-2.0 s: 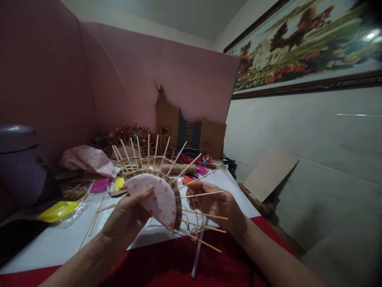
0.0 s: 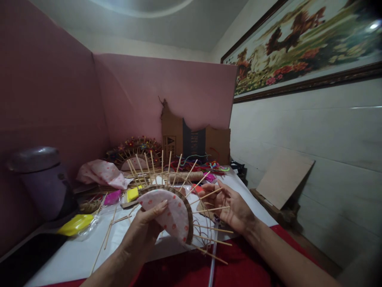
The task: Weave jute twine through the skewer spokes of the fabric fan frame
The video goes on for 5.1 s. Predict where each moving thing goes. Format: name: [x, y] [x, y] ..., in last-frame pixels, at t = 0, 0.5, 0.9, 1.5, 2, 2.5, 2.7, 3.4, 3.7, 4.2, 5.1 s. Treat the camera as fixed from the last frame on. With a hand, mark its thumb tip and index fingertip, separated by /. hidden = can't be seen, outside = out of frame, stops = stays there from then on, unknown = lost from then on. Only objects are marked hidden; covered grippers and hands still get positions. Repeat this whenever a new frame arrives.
pink fabric fan frame with bare skewer spokes: [168, 206] [169, 206] [166, 204] [167, 205] [167, 205] [168, 204] [169, 204] [170, 205] [172, 205] [168, 213] [164, 214]
strand of jute twine: [203, 223] [203, 224] [203, 222] [204, 223] [205, 224] [204, 222] [204, 221] [204, 221] [202, 219] [200, 223] [193, 213]
left hand: [170, 202]/[171, 200] [166, 203]/[167, 199] [162, 203]/[162, 196] [162, 202]/[161, 193] [161, 203]/[162, 193] [162, 202]/[160, 193] [163, 203]/[163, 193] [166, 203]/[167, 198] [162, 201]/[150, 187] [188, 211]/[186, 207] [179, 212]/[180, 206]
right hand: [216, 183]/[205, 188] [222, 178]/[206, 187] [223, 177]/[204, 190] [225, 177]/[202, 192] [224, 177]/[203, 191] [224, 177]/[201, 192] [226, 176]/[201, 191] [215, 181]/[203, 192] [214, 182]/[203, 193] [212, 184]/[197, 199] [214, 184]/[194, 199]

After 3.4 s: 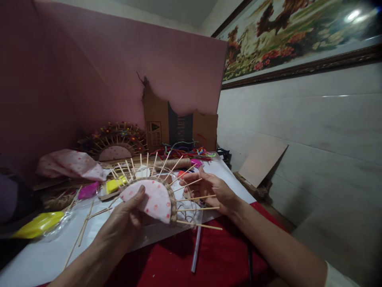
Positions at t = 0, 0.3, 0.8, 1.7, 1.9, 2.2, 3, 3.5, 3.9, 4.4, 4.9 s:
pink fabric fan frame with bare skewer spokes: [152, 195] [153, 195] [149, 203] [144, 205] stops
strand of jute twine: [187, 207] [187, 205] [184, 210] [176, 201] stops
left hand: [147, 194]/[149, 188] [141, 192]/[127, 178] [172, 199]/[170, 195] [162, 201]/[163, 195] [163, 200]/[165, 194] [163, 201]/[166, 194] [165, 203]/[169, 193] [164, 204]/[171, 195] [164, 204]/[174, 195] [164, 203]/[167, 197] [164, 203]/[170, 192]
right hand: [200, 167]/[187, 179] [199, 169]/[188, 180] [197, 170]/[180, 187] [198, 170]/[178, 186] [199, 170]/[179, 186] [198, 172]/[178, 187] [198, 175]/[178, 186] [198, 173]/[179, 184] [197, 173]/[179, 184] stops

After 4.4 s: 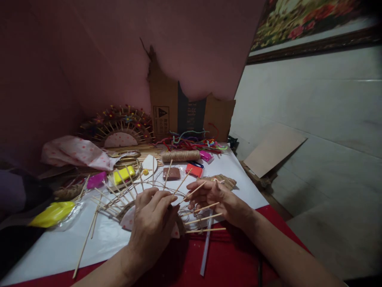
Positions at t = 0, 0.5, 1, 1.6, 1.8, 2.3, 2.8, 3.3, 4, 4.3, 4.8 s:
pink fabric fan frame with bare skewer spokes: [155, 209] [155, 209] [155, 209] [154, 208] [152, 206] [145, 202] [142, 204] stops
strand of jute twine: [190, 207] [190, 209] [191, 210] [190, 211] [187, 209] [180, 197] [181, 208] stops
left hand: [174, 205]/[177, 200] [174, 205]/[181, 195] [177, 205]/[182, 195] [174, 202]/[179, 192] [168, 198]/[172, 185] [160, 188]/[159, 175] [157, 192]/[160, 179] [157, 193]/[161, 180] [157, 192]/[161, 180] [159, 192]/[161, 179] [160, 192]/[163, 182]
right hand: [214, 181]/[191, 189] [213, 184]/[191, 189] [214, 185]/[190, 189] [215, 182]/[189, 191] [220, 171]/[191, 187] [194, 214]/[185, 200] [195, 210]/[196, 209] [194, 214]/[197, 213] [196, 216]/[198, 213] stops

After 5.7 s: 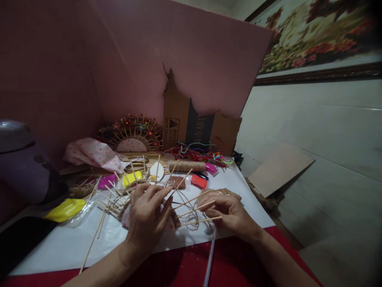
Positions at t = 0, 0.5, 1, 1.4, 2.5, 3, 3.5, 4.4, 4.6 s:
pink fabric fan frame with bare skewer spokes: [152, 207] [153, 208] [150, 205] [149, 206] [144, 210] [144, 211] [152, 208] [160, 205] [160, 206]
floral patterned hot glue gun: [224, 205] [224, 208] [227, 208] [246, 198] [199, 218] [202, 218] [206, 208] [212, 193] [212, 194]
strand of jute twine: [191, 214] [191, 213] [192, 214] [191, 215] [181, 221] [181, 223] [191, 215] stops
left hand: [168, 198]/[173, 188] [171, 199]/[174, 189] [167, 193]/[169, 183] [168, 196]/[170, 185] [172, 201]/[178, 195] [173, 202]/[179, 196] [171, 204]/[175, 198] [174, 203]/[182, 198] [175, 203]/[183, 197]
right hand: [204, 212]/[200, 214] [229, 204]/[229, 202] [236, 219]/[233, 209] [243, 203]/[237, 199] [190, 237]/[192, 232] [193, 234]/[198, 252] unknown

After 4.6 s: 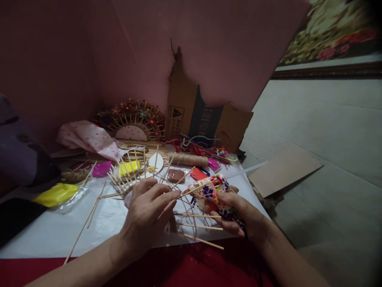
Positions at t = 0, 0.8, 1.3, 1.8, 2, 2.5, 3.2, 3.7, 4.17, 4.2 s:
floral patterned hot glue gun: [214, 193] [213, 194] [213, 195] [211, 195] [211, 195] [210, 196] [212, 196] [234, 188] [222, 203] [221, 205]
left hand: [171, 200]/[181, 194] [171, 199]/[178, 194] [171, 200]/[177, 194] [171, 201]/[175, 193] [171, 200]/[176, 193] [170, 200]/[176, 193] [170, 200]/[175, 193] [167, 197]/[173, 190] stops
right hand: [215, 192]/[208, 209] [214, 191]/[209, 211] [215, 189]/[207, 212] [212, 191]/[206, 214] [212, 192]/[207, 213] [212, 192]/[207, 216] [215, 189]/[207, 209] [230, 194]/[230, 195] [226, 200]/[220, 197] [221, 198]/[216, 197]

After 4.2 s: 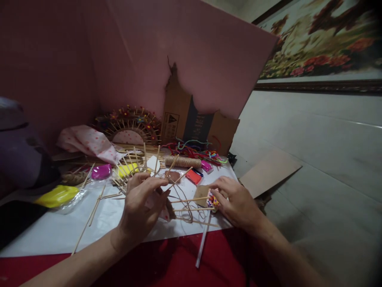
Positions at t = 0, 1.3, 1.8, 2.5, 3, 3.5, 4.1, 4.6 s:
left hand: [166, 192]/[170, 184] [169, 196]/[173, 189] [170, 197]/[173, 191] [170, 196]/[174, 190] [169, 197]/[174, 190] [169, 197]/[174, 190] [167, 197]/[169, 194] [167, 196]/[170, 191]
right hand: [213, 193]/[209, 193] [182, 196]/[182, 196] [182, 198]/[183, 196] [182, 199]/[181, 198] [182, 196]/[180, 196] [184, 190]/[183, 193] [191, 187]/[187, 191] [190, 190]/[186, 194]

